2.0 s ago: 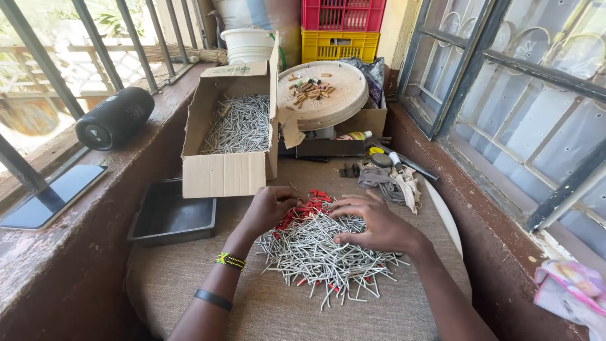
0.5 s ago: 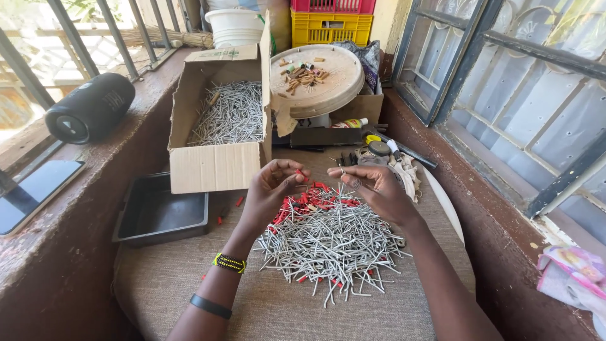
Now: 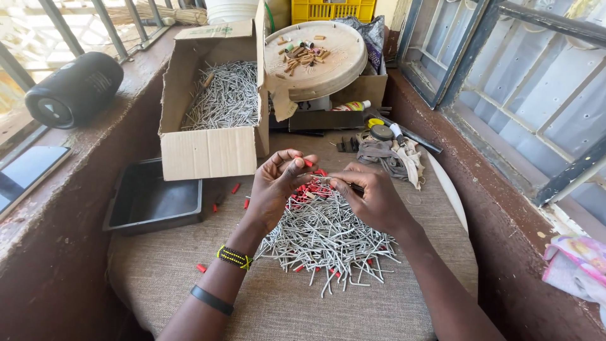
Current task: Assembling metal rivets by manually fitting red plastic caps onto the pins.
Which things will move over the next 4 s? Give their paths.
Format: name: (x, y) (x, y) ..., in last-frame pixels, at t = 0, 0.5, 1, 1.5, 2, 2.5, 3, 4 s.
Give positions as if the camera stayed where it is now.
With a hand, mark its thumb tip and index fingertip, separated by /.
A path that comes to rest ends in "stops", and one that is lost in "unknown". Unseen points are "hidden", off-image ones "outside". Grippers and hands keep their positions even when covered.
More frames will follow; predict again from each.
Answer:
red plastic cap: (307, 163) (309, 164) (310, 170) (293, 159) (297, 164) (295, 165) (301, 167) (294, 160)
small bunch of metal pins: (322, 177) (324, 169) (325, 175) (317, 168) (315, 175) (315, 170) (314, 178) (313, 168)
left hand: (301, 160)/(301, 156) (303, 162)/(302, 156) (319, 175)/(312, 162) (300, 163)/(296, 151) (306, 171)/(305, 157) (304, 173)/(301, 164) (305, 176)/(310, 174) (300, 167)/(307, 157)
right hand: (336, 182)/(327, 178) (337, 172)/(326, 173) (329, 177)/(326, 185) (329, 174)/(323, 179) (326, 182)/(314, 182) (326, 177)/(324, 169) (320, 185)/(317, 194) (333, 177)/(330, 169)

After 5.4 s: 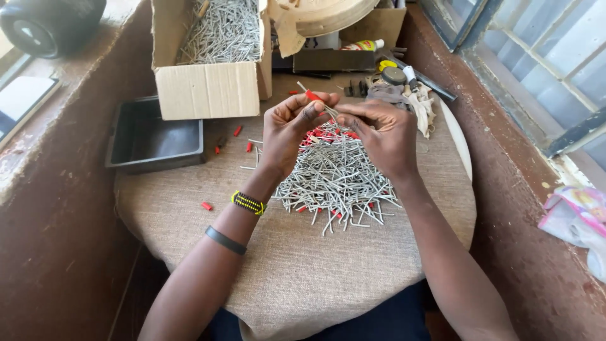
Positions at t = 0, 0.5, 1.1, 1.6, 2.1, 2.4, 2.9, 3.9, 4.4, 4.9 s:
red plastic cap: (313, 97) (316, 98) (295, 88) (287, 88) (312, 87) (303, 98) (301, 96) (306, 92) (297, 89) (319, 95)
small bunch of metal pins: (328, 110) (327, 119) (312, 112) (305, 111) (316, 117) (310, 112) (310, 112) (318, 113) (315, 103) (326, 113)
left hand: (322, 103)/(328, 95) (326, 108)/(333, 104) (305, 96)/(312, 93) (298, 97)/(308, 95) (317, 100)/(330, 102) (303, 90)/(317, 95) (297, 89)/(314, 91) (315, 94)/(327, 90) (300, 90)/(318, 83) (324, 100)/(337, 99)
right hand: (337, 113)/(336, 106) (333, 126)/(332, 120) (318, 131)/(321, 114) (317, 130)/(312, 127) (313, 134)/(310, 143) (319, 133)/(315, 140) (321, 135)/(321, 134) (319, 124)/(320, 126) (332, 114)/(329, 113) (335, 112)/(330, 122)

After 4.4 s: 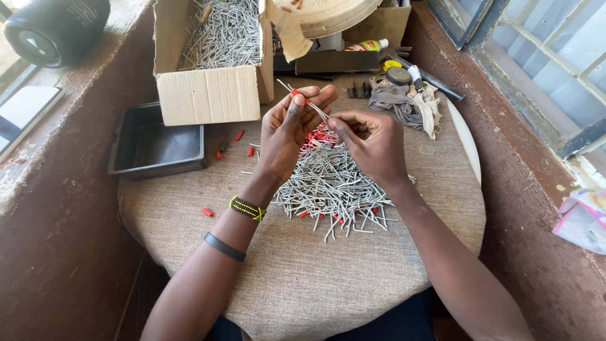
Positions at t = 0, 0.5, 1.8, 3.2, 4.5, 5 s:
red plastic cap: (298, 95) (320, 101) (321, 101) hidden (155, 211) (155, 211)
small bunch of metal pins: (316, 109) (328, 119) (313, 90) hidden (146, 203) (146, 203)
black plastic tray: (158, 140) (158, 140) (158, 140) (156, 164) (145, 179) (145, 179)
left hand: (301, 95)/(319, 88) (325, 106)/(339, 105) (333, 106)/(345, 107) (177, 197)/(177, 194) (260, 201)/(222, 181) (261, 236)/(224, 207)
right hand: (334, 119)/(331, 118) (336, 118)/(332, 127) (334, 115)/(331, 134) (342, 123)/(329, 141) (357, 115)/(344, 124) (344, 134)/(343, 140)

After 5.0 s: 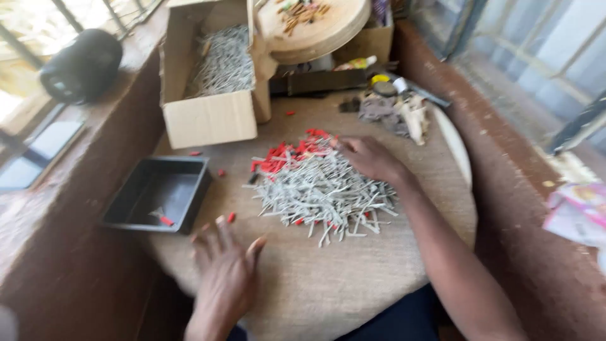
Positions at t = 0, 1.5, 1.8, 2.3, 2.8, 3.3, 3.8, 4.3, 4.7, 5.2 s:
left hand: (260, 242)/(226, 217) (301, 141)/(305, 140) (304, 143)/(311, 140) (309, 146)/(312, 142) (304, 143)/(305, 142) (300, 139)/(301, 139) (297, 136)/(297, 137) (307, 141)/(299, 142) (310, 144)/(308, 141) (308, 143)/(306, 143)
right hand: (332, 144)/(335, 150) (326, 153)/(317, 140) (321, 153)/(312, 144) (322, 153)/(317, 146) (326, 145)/(321, 143) (326, 145)/(318, 143) (323, 143)/(316, 142) (314, 163)/(314, 152) (334, 132)/(335, 133) (336, 181)/(315, 164)

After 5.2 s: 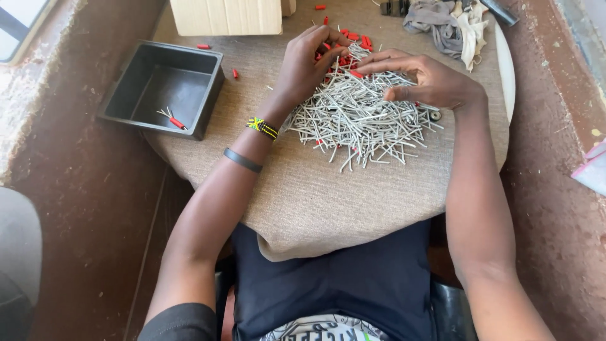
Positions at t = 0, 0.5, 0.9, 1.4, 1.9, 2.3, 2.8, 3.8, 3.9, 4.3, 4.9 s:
small bunch of metal pins: hidden (395, 41) (374, 33) (355, 29) (347, 29) (353, 22) (362, 19) (356, 33) (356, 33) (359, 26) (355, 33)
left hand: (348, 48)/(345, 47) (349, 51)/(347, 45) (349, 40)/(353, 24) (351, 35)/(363, 28) (339, 23)/(346, 22) (347, 29)/(344, 7) (333, 13)/(334, 9) (347, 24)/(345, 22) (346, 24)/(344, 23) (341, 18)/(339, 19) (347, 26)/(345, 25)
right hand: (384, 97)/(355, 75) (398, 30)/(395, 18) (383, 28)/(382, 18) (363, 39)/(365, 17) (362, 42)/(364, 26) (377, 34)/(373, 24) (382, 26)/(383, 17) (365, 34)/(365, 29) (365, 35)/(367, 30) (376, 25)/(377, 18) (365, 36)/(361, 30)

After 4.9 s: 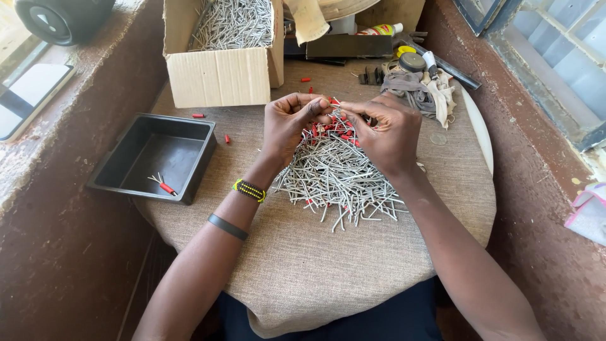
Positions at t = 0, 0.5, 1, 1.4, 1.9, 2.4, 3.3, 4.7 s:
red plastic cap: hidden hidden hidden hidden hidden hidden (332, 101) (328, 114)
left hand: (328, 101)/(327, 99) (326, 97)/(322, 93) (336, 110)/(325, 86) (317, 92)/(317, 91) (322, 92)/(321, 96) (327, 96)/(324, 99) (333, 105)/(331, 104) (335, 117)/(336, 105)
right hand: (344, 108)/(341, 105) (341, 109)/(336, 102) (346, 108)/(346, 102) (359, 97)/(359, 93) (357, 100)/(351, 100) (358, 99)/(348, 100) (347, 111)/(346, 100) (346, 107)/(357, 87)

